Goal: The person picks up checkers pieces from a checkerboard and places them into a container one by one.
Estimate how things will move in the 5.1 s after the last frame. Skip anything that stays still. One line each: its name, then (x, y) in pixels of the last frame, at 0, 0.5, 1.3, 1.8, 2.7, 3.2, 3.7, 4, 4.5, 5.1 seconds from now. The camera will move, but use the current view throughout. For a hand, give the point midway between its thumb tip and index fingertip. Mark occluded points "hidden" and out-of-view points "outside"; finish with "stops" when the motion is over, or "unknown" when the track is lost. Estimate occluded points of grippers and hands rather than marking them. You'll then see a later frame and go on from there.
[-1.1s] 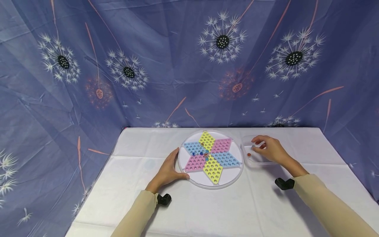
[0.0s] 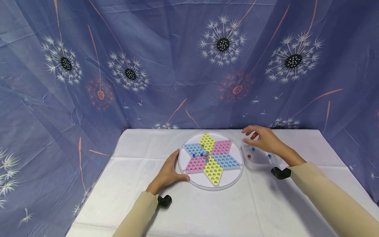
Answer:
light blue marble: (207, 153) (207, 153) (207, 153) (207, 153) (208, 153) (208, 153) (208, 153) (208, 152) (208, 147) (208, 143)
right hand: (247, 138) (241, 137) (223, 141) (214, 145) (210, 154) (211, 155) (210, 154) (210, 154) (211, 148) (210, 144)

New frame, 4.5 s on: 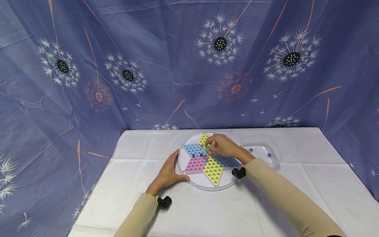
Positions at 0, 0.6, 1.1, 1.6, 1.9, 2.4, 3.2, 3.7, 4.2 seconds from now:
light blue marble: (207, 147) (207, 143) (208, 142) (213, 139) (221, 137) (237, 135) (251, 137) (251, 140) (249, 144)
right hand: (210, 148) (209, 144) (210, 143) (216, 141) (224, 139) (240, 137) (255, 139) (254, 141) (253, 146)

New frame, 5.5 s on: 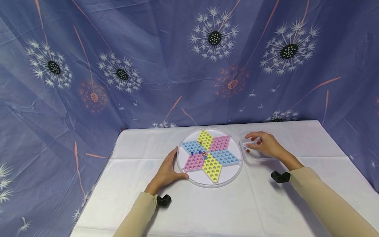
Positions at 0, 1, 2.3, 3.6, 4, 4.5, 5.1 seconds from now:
right hand: (250, 142) (249, 139) (239, 137) (216, 146) (211, 150) (208, 159) (208, 159)

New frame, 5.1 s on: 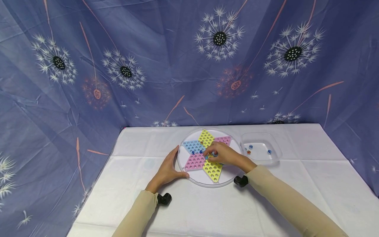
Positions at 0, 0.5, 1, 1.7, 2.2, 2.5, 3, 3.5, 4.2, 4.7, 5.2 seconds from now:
light blue marble: (207, 158) (206, 158) (207, 158) (206, 156) (207, 149) (207, 143) (206, 138) (208, 137) (225, 134) (242, 133) (251, 135)
right hand: (209, 159) (209, 159) (209, 159) (209, 157) (211, 150) (210, 144) (209, 139) (211, 139) (229, 136) (246, 135) (255, 137)

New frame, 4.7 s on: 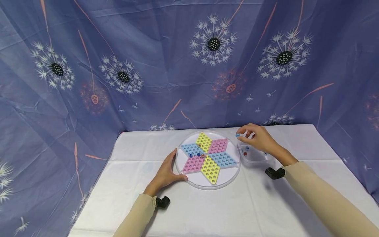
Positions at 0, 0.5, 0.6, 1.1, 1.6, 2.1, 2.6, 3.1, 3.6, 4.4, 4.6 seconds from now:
light blue marble: (238, 135) (246, 137) (247, 137) (249, 141) (248, 149) (248, 149) hidden hidden hidden hidden hidden
right hand: (241, 137) (250, 138) (251, 138) (253, 143) (253, 150) (253, 150) (251, 148) (251, 148) (246, 144) (237, 140) (233, 140)

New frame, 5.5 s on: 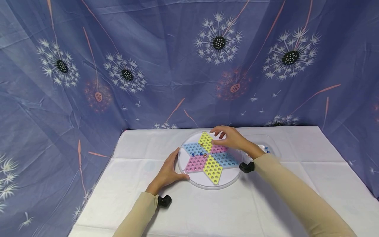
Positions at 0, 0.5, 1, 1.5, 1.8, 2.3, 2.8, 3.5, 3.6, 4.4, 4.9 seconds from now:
right hand: (215, 139) (207, 140) (205, 145) (205, 147) (205, 147) (205, 146) (205, 147) (203, 144) (202, 143) stops

